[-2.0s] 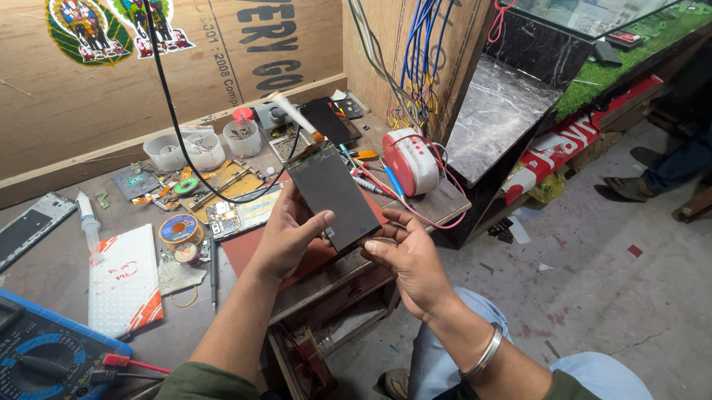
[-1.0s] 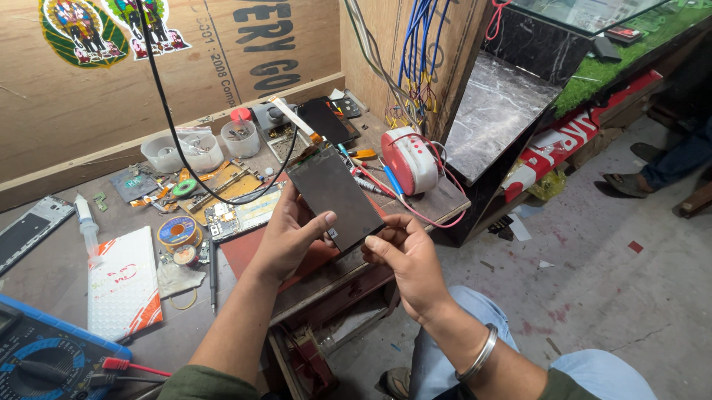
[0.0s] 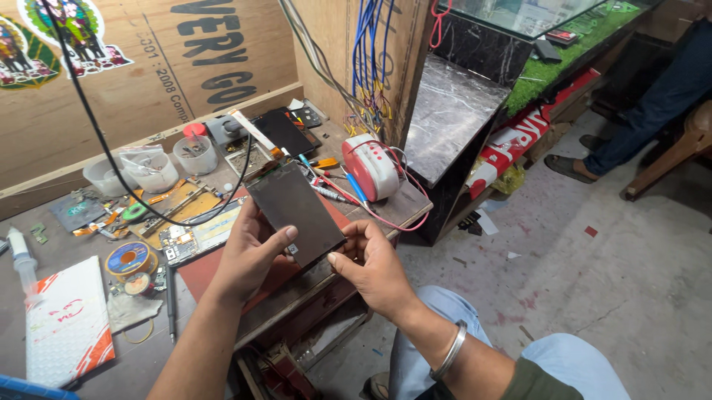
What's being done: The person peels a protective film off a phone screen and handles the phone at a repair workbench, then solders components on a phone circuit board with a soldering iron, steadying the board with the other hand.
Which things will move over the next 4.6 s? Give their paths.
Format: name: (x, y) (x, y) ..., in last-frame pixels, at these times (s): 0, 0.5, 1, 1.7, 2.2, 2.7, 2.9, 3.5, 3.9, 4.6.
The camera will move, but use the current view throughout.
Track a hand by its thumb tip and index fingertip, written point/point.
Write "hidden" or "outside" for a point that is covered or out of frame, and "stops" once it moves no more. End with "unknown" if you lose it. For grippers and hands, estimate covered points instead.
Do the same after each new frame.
phone display panel with flex cable: (297, 216) (291, 212) (301, 221) (286, 235) (285, 240) (289, 264) (294, 266) (301, 262) stops
left hand: (294, 231)/(283, 189) (285, 229)/(275, 186) (294, 239)/(294, 203) (276, 225)/(277, 206) (269, 220)/(273, 207) (288, 235)/(291, 223) (286, 234)/(285, 207) (290, 234)/(291, 216) (294, 236)/(289, 203) (299, 236)/(291, 231)
right hand: (332, 256)/(341, 234) (342, 245)/(345, 226) (352, 230)/(346, 221) (314, 261)/(306, 241) (310, 256)/(310, 232) (303, 227)/(300, 209) (309, 225)/(306, 211) (318, 227)/(316, 212) (321, 223)/(318, 210) (317, 232)/(313, 217)

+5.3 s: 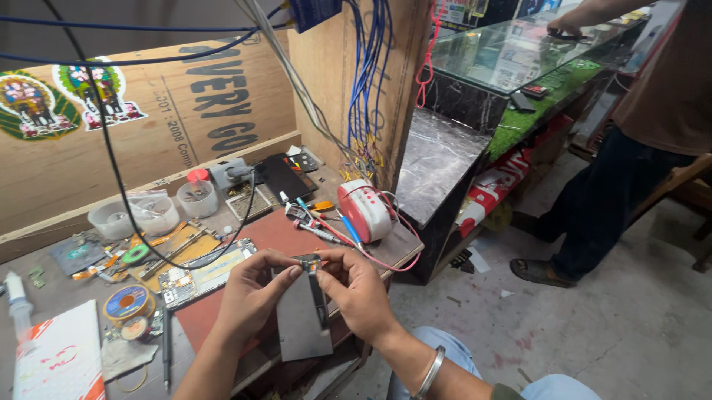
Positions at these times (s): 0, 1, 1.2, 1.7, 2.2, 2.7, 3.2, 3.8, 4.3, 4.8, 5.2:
phone display panel with flex cable: (301, 308) (299, 317) (300, 316) (299, 313) (299, 313) (302, 310) (298, 298) (296, 269) (274, 283) (276, 293) (279, 291)
left hand: (297, 273)/(295, 268) (300, 281)/(293, 259) (299, 279)/(291, 260) (295, 276)/(291, 260) (298, 275)/(291, 262) (296, 275)/(298, 258) (294, 276)/(302, 257) (300, 312)/(284, 255) (264, 319)/(259, 274) (276, 328)/(259, 284) (294, 300)/(294, 279)
right hand: (319, 274)/(314, 259) (325, 267)/(321, 260) (318, 277)/(318, 264) (314, 277)/(312, 270) (316, 276)/(311, 271) (321, 272)/(316, 267) (328, 267)/(325, 261) (336, 262)/(330, 255) (322, 284)/(325, 272) (341, 264)/(342, 251) (330, 256)/(324, 249)

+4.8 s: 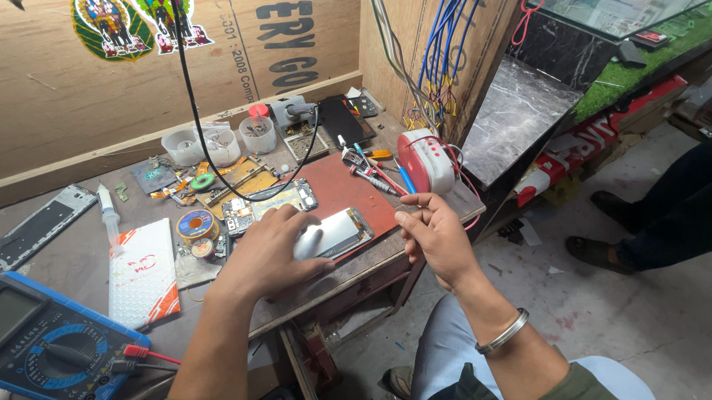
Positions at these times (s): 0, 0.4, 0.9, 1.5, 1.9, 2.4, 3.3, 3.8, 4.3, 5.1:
phone display panel with flex cable: (333, 236) (337, 234) (331, 231) (333, 231) (331, 234) (337, 234) (340, 232) stops
grey soldering iron: (303, 109) (303, 109) (304, 108) (311, 103) (424, 208) (441, 238) (441, 225) (441, 226) (445, 233) (457, 242)
left hand: (331, 268)/(316, 225) (350, 244)/(352, 224) (344, 232)/(334, 226) (339, 229)/(329, 226) (340, 230)/(332, 225) (341, 231)/(334, 228) (352, 249)/(361, 228) (358, 250)/(364, 233) (357, 246)/(361, 235) (353, 244)/(358, 234)
right hand: (401, 216)/(402, 202) (390, 205)/(384, 198) (294, 139)/(307, 94) (284, 93)/(287, 84) (418, 192)/(403, 178) (419, 223)/(409, 218) (420, 209)/(402, 202) (419, 210)/(401, 202) (422, 215)/(405, 205) (430, 235)/(408, 230)

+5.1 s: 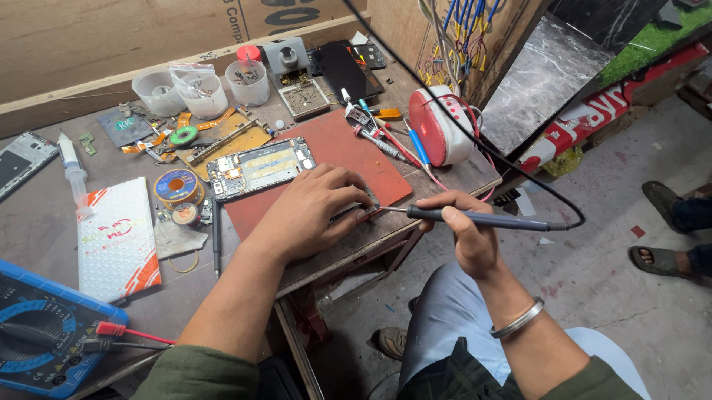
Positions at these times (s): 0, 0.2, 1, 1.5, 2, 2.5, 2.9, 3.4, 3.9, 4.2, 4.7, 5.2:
grey soldering iron: (473, 219) (467, 224) (459, 228) (459, 228) (460, 229) (461, 230) (457, 230) (456, 232) (455, 231) (455, 230) (460, 230) (462, 227)
left hand: (360, 219)/(366, 207) (357, 219)/(366, 206) (354, 217)/(365, 206) (346, 215)/(366, 203) (345, 215)/(366, 206) (342, 217)/(366, 205) (343, 216)/(366, 205) (354, 217)/(352, 199) (358, 220)/(352, 204) (355, 222)/(361, 211) stops
right hand: (449, 211)/(422, 204) (438, 219)/(415, 210) (427, 225)/(407, 212) (427, 225)/(407, 212) (428, 226)/(407, 214) (431, 228)/(411, 210) (425, 230)/(407, 213) (424, 232)/(407, 215) (425, 231)/(406, 213) (425, 230)/(407, 214) (428, 228)/(410, 213) (433, 228)/(412, 211)

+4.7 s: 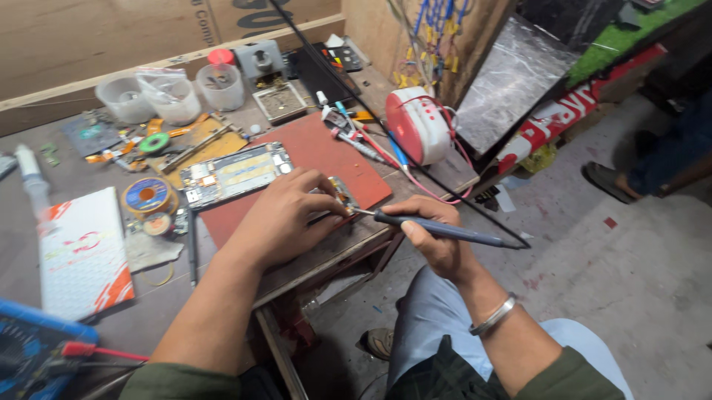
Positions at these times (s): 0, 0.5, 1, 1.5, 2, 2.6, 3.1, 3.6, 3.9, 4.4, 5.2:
right hand: (407, 229)/(388, 214) (411, 228)/(391, 212) (408, 230)/(389, 214) (407, 229)/(388, 213) (415, 226)/(395, 212) (419, 220)/(399, 208) (411, 209)/(396, 206) (402, 216)/(389, 210) stops

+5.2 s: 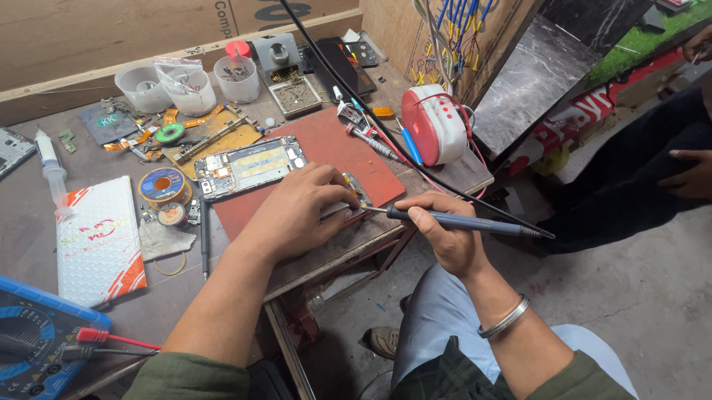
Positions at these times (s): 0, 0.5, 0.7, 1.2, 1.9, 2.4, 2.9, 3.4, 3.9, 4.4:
left hand: (344, 218)/(353, 207) (343, 218)/(353, 209) (342, 218)/(352, 209) (342, 219)/(352, 210) (342, 219)/(352, 210) (344, 222)/(351, 211) (350, 231)/(349, 214) stops

